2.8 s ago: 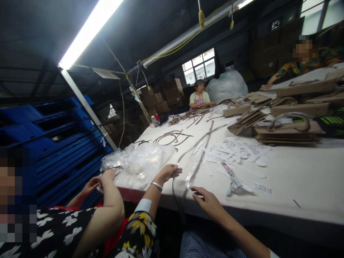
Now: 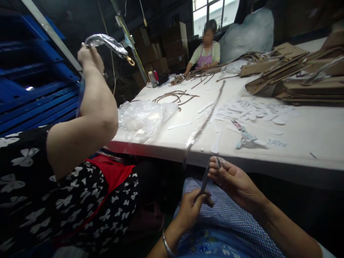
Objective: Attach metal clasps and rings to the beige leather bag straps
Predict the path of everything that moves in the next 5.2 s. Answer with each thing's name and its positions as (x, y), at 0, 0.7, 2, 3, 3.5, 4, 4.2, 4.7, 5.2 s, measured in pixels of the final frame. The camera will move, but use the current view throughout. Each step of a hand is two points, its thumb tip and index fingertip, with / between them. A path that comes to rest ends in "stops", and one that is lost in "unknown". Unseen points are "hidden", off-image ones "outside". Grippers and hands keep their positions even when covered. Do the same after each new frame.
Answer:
beige strap in clear plastic sleeve: (207, 176) (191, 187) (205, 174) (199, 190) (205, 180) (199, 190) (197, 193) (208, 160) (202, 184)
left hand: (206, 193)/(212, 198) (181, 180)/(185, 193) (200, 191)/(207, 191) (190, 197)/(192, 184) (196, 189)/(202, 192) (185, 187)/(191, 201) (180, 184)/(182, 184) (202, 193)/(208, 197) (193, 191)/(201, 205)
right hand: (218, 169)/(210, 161) (202, 199)/(202, 200) unknown

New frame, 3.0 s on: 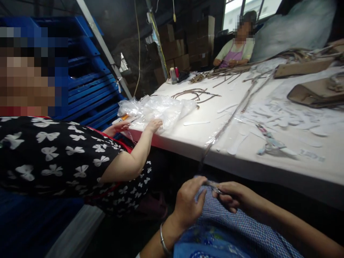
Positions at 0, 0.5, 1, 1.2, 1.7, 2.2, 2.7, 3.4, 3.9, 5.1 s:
beige strap in clear plastic sleeve: (212, 186) (220, 176) (212, 185) (209, 188) (226, 158) (216, 181) (213, 199) (224, 184) (235, 168) (219, 181)
left hand: (202, 189)/(205, 177) (210, 182)/(216, 187) (200, 178)/(204, 192) (194, 174)/(195, 176) (216, 187)/(221, 192) (207, 183)/(213, 197) (204, 193)/(211, 187) (211, 180)/(216, 178) (226, 189)/(231, 202) (221, 190)/(218, 183)
right hand: (217, 185)/(215, 197) (229, 176)/(213, 172) (216, 195)/(211, 192) (217, 191)/(217, 204) (234, 161)/(216, 153) (215, 196)/(213, 193) (216, 197)/(221, 214) (241, 188)/(221, 185) (231, 179)/(223, 168) (221, 190)/(213, 177)

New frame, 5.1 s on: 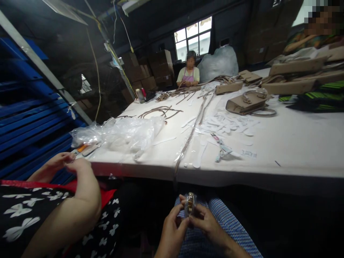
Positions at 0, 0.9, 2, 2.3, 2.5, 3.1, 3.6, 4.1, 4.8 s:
beige strap in clear plastic sleeve: (189, 204) (191, 209) (169, 180) (166, 172) (169, 166) (182, 151) (200, 147) (207, 154) (201, 156)
white paper tie strip: (199, 156) (199, 156) (204, 168) (204, 169) (199, 148) (199, 161) (209, 170) (213, 174) (210, 163)
left hand: (192, 215)/(190, 205) (190, 218)/(190, 205) (169, 190)/(172, 187) (165, 179)/(169, 176) (167, 172)/(171, 170) (182, 156)/(185, 155) (196, 156)/(200, 152) (204, 160)/(201, 147) (203, 163)/(204, 155)
right hand: (190, 217)/(182, 202) (191, 211)/(183, 198) (209, 166)/(203, 161) (209, 165)/(202, 165) (203, 154)/(200, 157) (198, 160)/(197, 166) (198, 154)/(194, 154) (207, 156)/(204, 157) (214, 168)/(208, 164)

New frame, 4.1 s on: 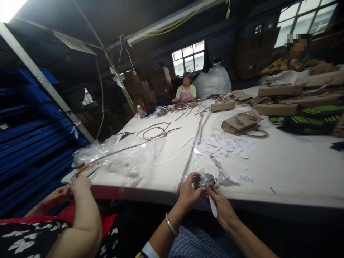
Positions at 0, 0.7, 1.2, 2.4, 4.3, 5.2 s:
beige strap in clear plastic sleeve: (206, 182) (200, 182) (201, 182) (200, 183) (231, 136) outside
white paper tie strip: (213, 205) (210, 192) (203, 182) (201, 182) hidden hidden
left hand: (204, 189)/(200, 174) (203, 190)/(204, 182) (203, 190)/(203, 180) (200, 183)/(201, 181) unknown
right hand: (207, 185)/(203, 184) (214, 198)/(208, 192) (206, 180)/(205, 181) (202, 182)/(203, 187) (234, 146)/(232, 141) (242, 123)/(240, 126)

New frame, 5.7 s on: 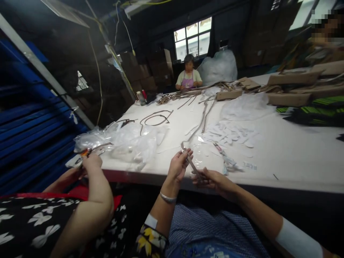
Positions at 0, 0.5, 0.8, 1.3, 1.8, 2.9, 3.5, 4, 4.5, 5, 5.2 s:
beige strap in clear plastic sleeve: (187, 154) (195, 154) (196, 146) (185, 79) (177, 197) (158, 188) (153, 206) (153, 208) (151, 182) (155, 208) (159, 211)
left hand: (188, 152)/(187, 150) (194, 154)/(193, 152) (186, 145)/(189, 143) (143, 87)/(145, 72) (124, 214)/(130, 208) (180, 207)/(187, 209) (159, 206)/(164, 218) (168, 213)/(168, 200) (178, 206)/(185, 211) (162, 198)/(167, 206) (167, 204)/(168, 195)
right hand: (203, 168)/(193, 174) (204, 177)/(200, 182) (212, 188)/(208, 195) (227, 195)/(224, 205) (223, 183)/(224, 197) (177, 179)/(173, 170) (181, 212)/(175, 209) (177, 205)/(180, 214) (179, 177)/(171, 165) (180, 208)/(182, 213) (181, 202)/(183, 216)

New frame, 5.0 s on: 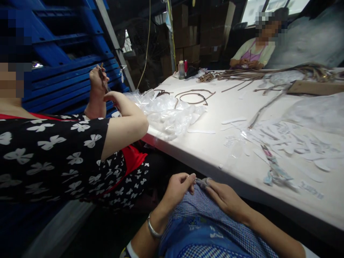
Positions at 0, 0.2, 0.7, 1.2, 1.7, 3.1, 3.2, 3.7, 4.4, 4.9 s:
beige strap in clear plastic sleeve: (202, 183) (206, 187) (236, 155) (206, 183) (211, 192) (228, 182) (225, 183) (221, 203) (243, 190) (256, 171)
left hand: (193, 174)/(194, 182) (195, 181)/(196, 174) (217, 196)/(222, 206) (196, 172)/(196, 176) (204, 186)/(211, 182) (211, 179)/(213, 191) (208, 179)/(210, 191) (213, 199)/(222, 193) (220, 183)/(224, 181) (242, 194)/(243, 205)
right hand: (207, 190)/(206, 194) (211, 186)/(209, 198) (234, 164)/(223, 155) (213, 189)/(212, 199) (217, 197)/(217, 212) (223, 191)/(217, 180) (223, 193)/(218, 189) (225, 209)/(233, 225) (260, 197)/(241, 190) (258, 181)/(245, 169)

